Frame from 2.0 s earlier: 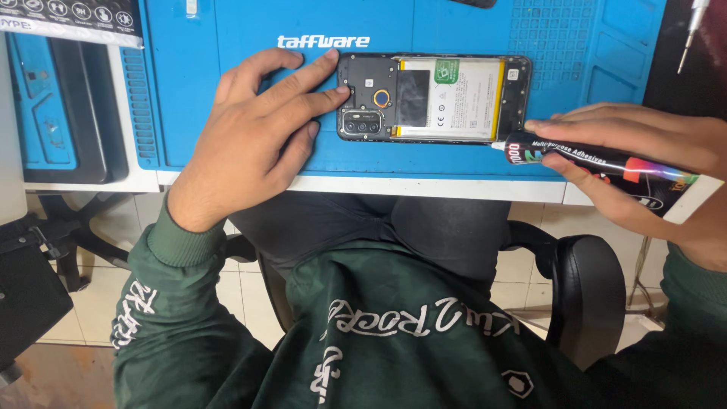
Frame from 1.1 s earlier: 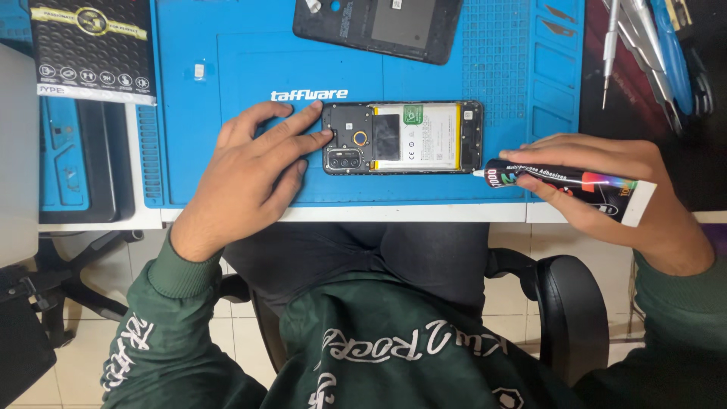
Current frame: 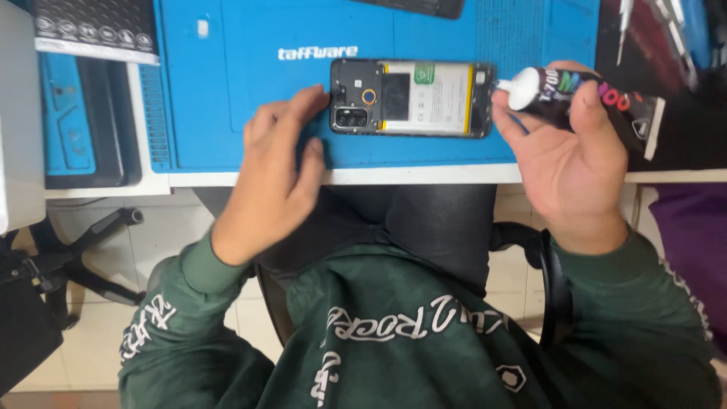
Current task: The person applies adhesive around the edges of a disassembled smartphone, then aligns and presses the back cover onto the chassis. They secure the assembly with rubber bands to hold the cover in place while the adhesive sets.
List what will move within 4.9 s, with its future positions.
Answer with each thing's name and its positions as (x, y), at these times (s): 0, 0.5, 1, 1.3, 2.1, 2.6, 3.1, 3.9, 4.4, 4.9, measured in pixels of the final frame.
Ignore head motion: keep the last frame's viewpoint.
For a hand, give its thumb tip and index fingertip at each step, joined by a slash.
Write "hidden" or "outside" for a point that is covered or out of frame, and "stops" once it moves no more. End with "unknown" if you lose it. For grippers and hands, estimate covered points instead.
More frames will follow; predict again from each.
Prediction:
opened smartphone chassis: (411, 99) (380, 105) (387, 99) (387, 99) (394, 93) (398, 84) stops
black adhesive tube: (582, 100) (518, 143) (673, 105) (529, 126) (472, 146) (459, 144) (485, 143) (483, 131) (476, 133) (496, 131)
left hand: (314, 151)/(319, 94) (318, 57)/(324, 8) (449, 205)/(490, 154) (460, 336)/(465, 324) (387, 187)/(378, 132) (394, 184)/(385, 129) stops
right hand: (597, 95)/(563, 81) (531, 129)/(498, 123) (722, 111)/(661, 115) (484, 138)/(487, 111) (425, 159)/(413, 139) (426, 162)/(409, 142) (437, 154)/(425, 136) (430, 146)/(423, 130) (441, 149)/(426, 132) (454, 145)/(442, 128)

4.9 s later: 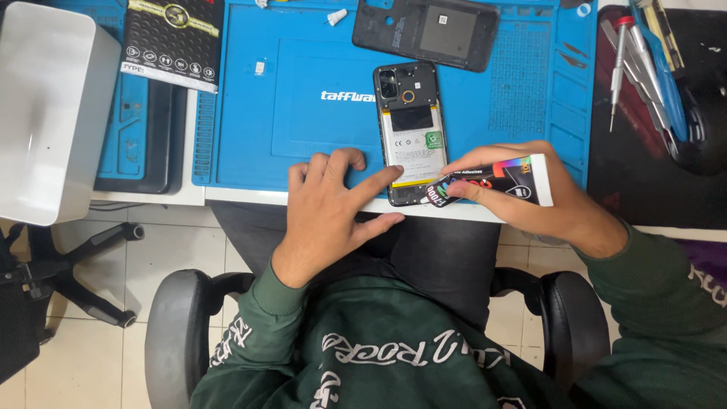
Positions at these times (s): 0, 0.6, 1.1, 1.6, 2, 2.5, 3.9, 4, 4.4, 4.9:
black adhesive tube: (491, 183) (506, 183) (521, 179) (520, 181) (529, 180) (524, 175) (515, 143) (518, 146) (500, 160) (564, 139)
left hand: (399, 217)/(396, 168) (396, 217)/(393, 169) (395, 216)/(392, 169) (398, 214)/(393, 168) (397, 214)/(392, 167) (395, 215)/(392, 168) (368, 175)/(353, 125) (373, 174)/(365, 123) (405, 102)/(411, 84) (321, 142)/(317, 83)
right hand: (454, 191)/(443, 175) (468, 189)/(462, 172) (475, 186)/(469, 175) (469, 181)/(468, 169) (480, 184)/(478, 172) (485, 186)/(479, 169) (520, 124)/(496, 121) (520, 127)/(496, 126) (506, 145)/(479, 144) (562, 127)/(540, 128)

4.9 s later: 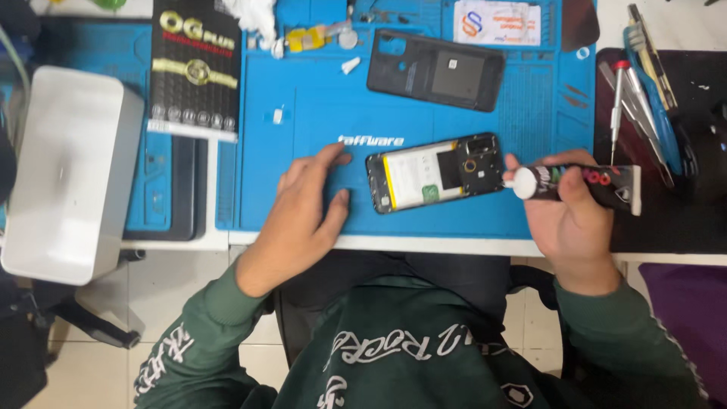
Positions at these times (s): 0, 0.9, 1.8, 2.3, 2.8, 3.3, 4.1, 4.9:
opened smartphone chassis: (434, 173) (442, 180) (448, 186) stops
black adhesive tube: (577, 185) (484, 202) (466, 239) (481, 237) (500, 238) (518, 240) (550, 240) (577, 238)
left hand: (346, 195)/(342, 140) (333, 197)/(377, 163) (347, 204)/(386, 201) (346, 203)/(386, 202) (345, 203)/(387, 202) (342, 206)/(385, 203) (341, 207)/(385, 204) (338, 213)/(382, 206)
right hand: (576, 175)/(553, 172) (439, 208)/(439, 185) (433, 240)/(422, 215) (452, 238)/(439, 212) (472, 229)/(458, 207) (493, 232)/(474, 208) (534, 232)/(512, 208) (559, 230)/(539, 206)

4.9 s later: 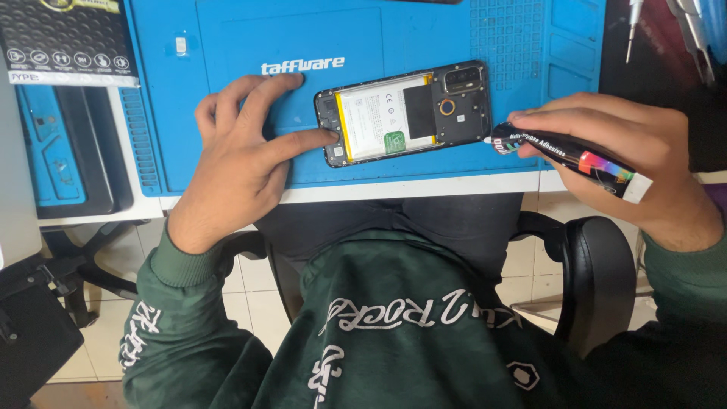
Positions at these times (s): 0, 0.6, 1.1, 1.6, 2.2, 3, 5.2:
opened smartphone chassis: (402, 114) (405, 114) (389, 120) (392, 76) stops
black adhesive tube: (570, 159) (647, 89) (582, 147) (683, 91) (477, 142) (484, 151) (505, 134)
left hand: (282, 157)/(330, 143) (282, 155)/(293, 94) (314, 139)/(284, 59) (418, 193)/(455, 130) (297, 235)/(303, 226) (309, 163)/(324, 153) unknown
right hand: (548, 151)/(523, 122) (623, 83)/(591, 67) (587, 127)/(549, 119) (723, 94)/(650, 90) (415, 150)/(411, 140) (426, 154)/(421, 141) (454, 141)/(447, 124)

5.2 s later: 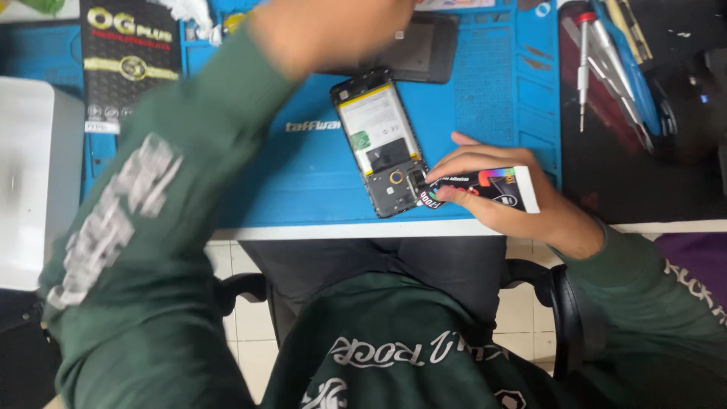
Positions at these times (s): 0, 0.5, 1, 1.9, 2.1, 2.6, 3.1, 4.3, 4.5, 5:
black adhesive tube: (479, 190) (510, 165) (503, 173) (496, 177) (499, 177) (511, 172) (518, 172) (551, 137) (454, 222) (176, 103)
small white tube cap: hidden hidden hidden (304, 42) (304, 42) hidden hidden hidden hidden (292, 52)
right hand: (437, 194)/(431, 180) (459, 173)/(452, 163) (452, 176)/(448, 167) (455, 180)/(450, 168) (456, 181)/(450, 167) (462, 177)/(460, 162) (460, 175)/(457, 166) (510, 146)/(513, 120) (447, 191)/(441, 173) (287, 52)/(281, 27)

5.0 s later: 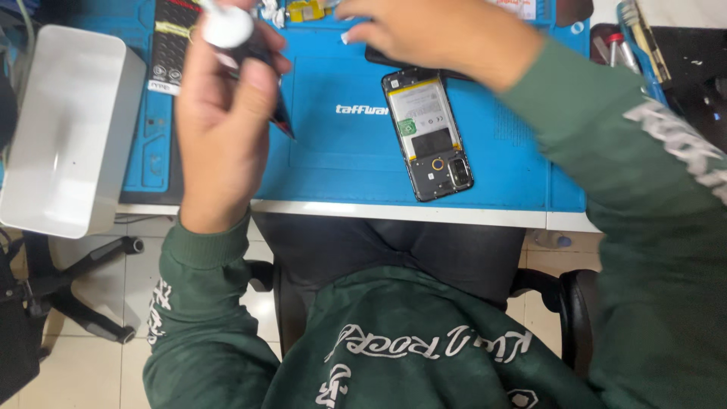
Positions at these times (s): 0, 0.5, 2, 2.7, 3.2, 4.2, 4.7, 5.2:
black adhesive tube: (248, 62) (313, 82) (345, 124) (345, 119) (336, 133) (278, 54) (271, 56) (263, 76)
small white tube cap: (346, 38) hidden (428, 66) (414, 78) (380, 107) (295, 29) (284, 17) (286, 18)
dark phone back cover: (420, 61) (420, 61) (420, 61) (420, 61) (420, 61) (420, 61) (433, 35) (484, 13)
left hand: (264, 71)/(252, 25) (349, 113)/(332, 36) (377, 148)/(375, 72) (368, 143)/(372, 75) (355, 154)/(368, 111) (294, 68)/(267, 19) (278, 79)/(276, 59) (364, 163)/(364, 116)
right hand: (341, 37)/(336, 13) outside (432, 66)/(436, 22) (413, 76)/(401, 47) (371, 118)/(351, 73) (469, 30)/outside (468, 76)/outside (514, 51)/(532, 13)

